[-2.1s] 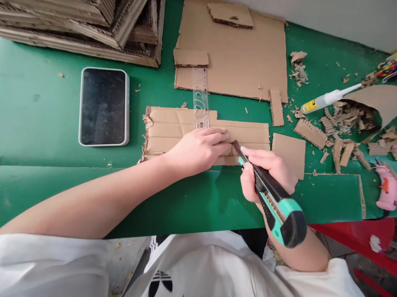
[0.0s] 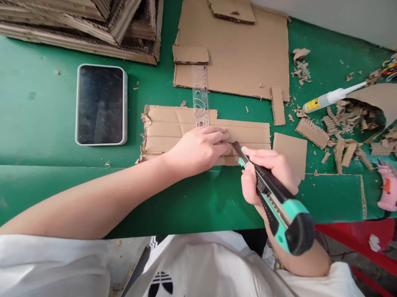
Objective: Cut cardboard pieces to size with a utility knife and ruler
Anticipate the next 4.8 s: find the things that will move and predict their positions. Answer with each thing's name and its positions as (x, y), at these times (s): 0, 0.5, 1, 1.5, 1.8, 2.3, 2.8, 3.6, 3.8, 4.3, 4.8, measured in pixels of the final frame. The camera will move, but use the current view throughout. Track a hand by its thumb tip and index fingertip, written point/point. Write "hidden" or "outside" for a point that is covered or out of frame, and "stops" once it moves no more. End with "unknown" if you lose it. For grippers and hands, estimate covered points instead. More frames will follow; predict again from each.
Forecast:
black and mint green utility knife: (276, 200) (297, 201) (280, 196) (291, 199) (284, 196) (269, 200) (275, 199) (277, 204) (277, 205) (290, 212) (276, 201)
right hand: (244, 164)/(246, 161) (257, 163)/(263, 159) (248, 163)/(252, 160) (253, 164)/(257, 160) (248, 165)/(252, 160) (244, 166)/(242, 163) (246, 165)/(247, 162) (245, 168)/(246, 167) (245, 169)/(244, 167) (250, 170)/(254, 168) (245, 166)/(248, 164)

